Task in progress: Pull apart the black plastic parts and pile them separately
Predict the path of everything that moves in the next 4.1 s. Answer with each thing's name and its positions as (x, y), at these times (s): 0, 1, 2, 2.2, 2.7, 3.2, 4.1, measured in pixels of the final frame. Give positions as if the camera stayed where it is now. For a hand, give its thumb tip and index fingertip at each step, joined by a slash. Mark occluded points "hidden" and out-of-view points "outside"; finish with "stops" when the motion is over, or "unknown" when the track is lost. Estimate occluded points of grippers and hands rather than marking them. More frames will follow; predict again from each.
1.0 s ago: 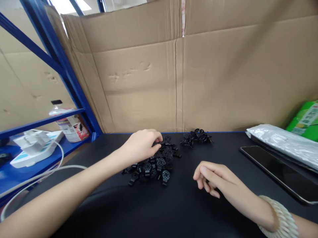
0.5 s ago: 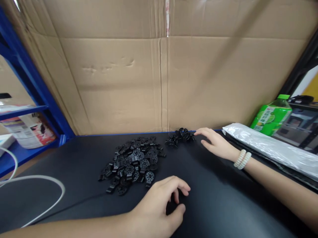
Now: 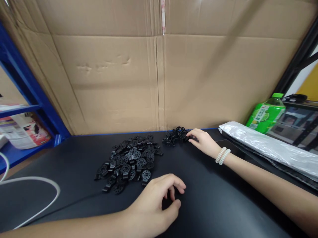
black plastic disc clip: (189, 138) (175, 164) (174, 186) (175, 188) (173, 180) (175, 161) hidden
left hand: (175, 204)/(186, 193) (172, 168)/(173, 186) (173, 176)/(171, 193) (174, 177)/(172, 195) (172, 174)/(174, 172) (154, 161)/(153, 157) (170, 215)/(180, 208)
right hand: (190, 139)/(187, 138) (186, 192)/(178, 196) (172, 177)/(181, 193) (174, 178)/(182, 195) (172, 183)/(177, 184) (178, 164)/(176, 164) (187, 137)/(183, 135)

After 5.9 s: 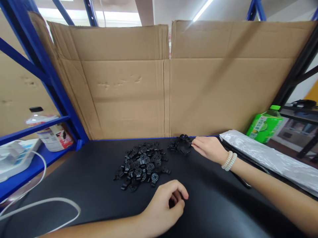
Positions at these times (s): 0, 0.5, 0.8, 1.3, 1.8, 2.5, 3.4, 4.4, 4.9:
black plastic disc clip: (189, 145) (182, 181) (183, 187) (179, 188) (180, 190) (149, 156) hidden hidden hidden
black plastic disc clip: hidden hidden hidden hidden hidden hidden (180, 164) (182, 186) (150, 152)
left hand: (180, 204)/(187, 200) (185, 199)/(180, 176) (185, 196)/(181, 183) (179, 184)/(177, 183) (181, 185)/(178, 185) (155, 153)/(158, 152) (180, 183)/(180, 172) (184, 181)/(182, 190) (152, 152)/(155, 150)
right hand: (194, 146)/(195, 150) (180, 177)/(180, 178) (180, 184)/(183, 183) (178, 181)/(183, 195) (179, 183)/(187, 196) (182, 171)/(185, 188) (187, 160)/(183, 163) (180, 178)/(191, 192) (183, 172)/(186, 188)

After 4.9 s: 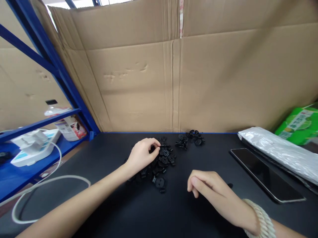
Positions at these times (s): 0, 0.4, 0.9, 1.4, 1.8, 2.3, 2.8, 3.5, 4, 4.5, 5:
black plastic disc clip: hidden hidden (200, 142) (200, 144) (188, 164) (184, 177) (184, 180) (187, 185) (187, 188) (186, 180) (161, 150)
left hand: (157, 148)/(160, 146) (183, 193)/(191, 190) (193, 219)/(202, 219) (190, 209)/(201, 202) (188, 178)/(190, 187) (184, 171)/(179, 189) (181, 172)/(180, 188) (183, 180)/(183, 194) (184, 181)/(186, 194) (181, 170)/(182, 181) (158, 147)/(165, 147)
right hand: (191, 175)/(194, 194) (210, 147)/(206, 147) (203, 144)/(196, 141) (204, 143)/(205, 142) (203, 191)/(194, 194) (195, 205)/(192, 212) (193, 198)/(184, 201) (188, 178)/(199, 194) (189, 179)/(199, 196) (192, 173)/(198, 190) (195, 166)/(196, 183)

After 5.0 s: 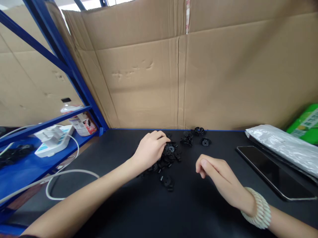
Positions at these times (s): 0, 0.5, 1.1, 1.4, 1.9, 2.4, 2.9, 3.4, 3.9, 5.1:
black plastic disc clip: (205, 142) (205, 142) (205, 142) (208, 141) (198, 148) (191, 173) (191, 177) (155, 140) hidden hidden
black plastic disc clip: hidden hidden hidden hidden (206, 141) (206, 141) (206, 141) (206, 141) (206, 141) (196, 172)
left hand: (164, 142)/(170, 142) (201, 225)/(210, 189) (205, 217)/(218, 202) (205, 217)/(217, 204) (196, 188)/(193, 163) (190, 172)/(186, 181) (187, 174)/(184, 185) (160, 140)/(160, 142) (191, 187)/(197, 187) (196, 191)/(196, 167)
right hand: (200, 159)/(201, 176) (206, 155)/(205, 171) (216, 139)/(212, 136) (206, 139)/(204, 138) (199, 158)/(204, 157) (185, 181)/(194, 184) (190, 172)/(197, 195) (193, 169)/(188, 183) (215, 140)/(214, 140) (192, 166)/(197, 172)

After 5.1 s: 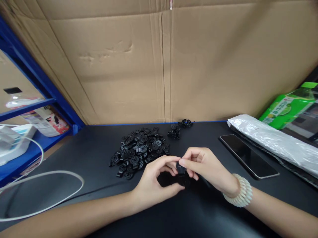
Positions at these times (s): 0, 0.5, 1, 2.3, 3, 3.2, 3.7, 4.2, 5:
black plastic disc clip: (181, 169) (180, 172) (177, 173) (131, 137) hidden hidden hidden hidden hidden
black plastic disc clip: hidden hidden hidden hidden hidden (178, 135) (176, 157) (174, 170) (176, 173)
left hand: (182, 187)/(182, 162) (179, 180)/(178, 170) (178, 172)/(172, 170) (139, 138)/(140, 136) (182, 185)/(188, 187) (182, 184)/(187, 187) (180, 172)/(175, 154) (174, 167)/(177, 161) (177, 170)/(174, 166)
right hand: (178, 162)/(183, 167) (176, 166)/(182, 171) (175, 169)/(179, 173) (181, 156)/(182, 165) (184, 148)/(176, 139) (184, 146)/(178, 140) (180, 160)/(184, 163) (175, 167)/(180, 173) (176, 167)/(183, 184)

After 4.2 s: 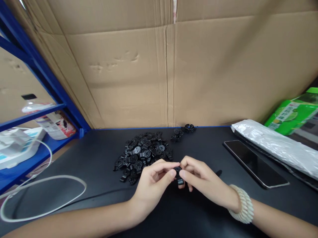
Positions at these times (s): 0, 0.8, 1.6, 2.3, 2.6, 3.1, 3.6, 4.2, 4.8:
black plastic disc clip: (178, 175) (180, 179) (156, 146) hidden hidden hidden hidden hidden hidden
black plastic disc clip: hidden hidden hidden hidden hidden (191, 157) (192, 156) (205, 141) (189, 182)
small bunch of black plastic clips: (183, 132) (183, 132) (183, 132) (178, 135) (182, 140) (195, 148) stops
left hand: (178, 172)/(181, 166) (181, 176)/(178, 172) (157, 150)/(163, 148) (181, 192)/(188, 191) (181, 192)/(189, 191) (181, 191)/(189, 192) (181, 190)/(189, 191) (182, 189)/(190, 190) (191, 190)/(186, 188)
right hand: (178, 172)/(184, 179) (180, 173)/(187, 190) (192, 152)/(190, 163) (173, 142)/(171, 129) (177, 147)/(176, 140) (200, 151)/(194, 144) (200, 150)/(201, 153) (209, 141)/(207, 139) (188, 184)/(193, 184)

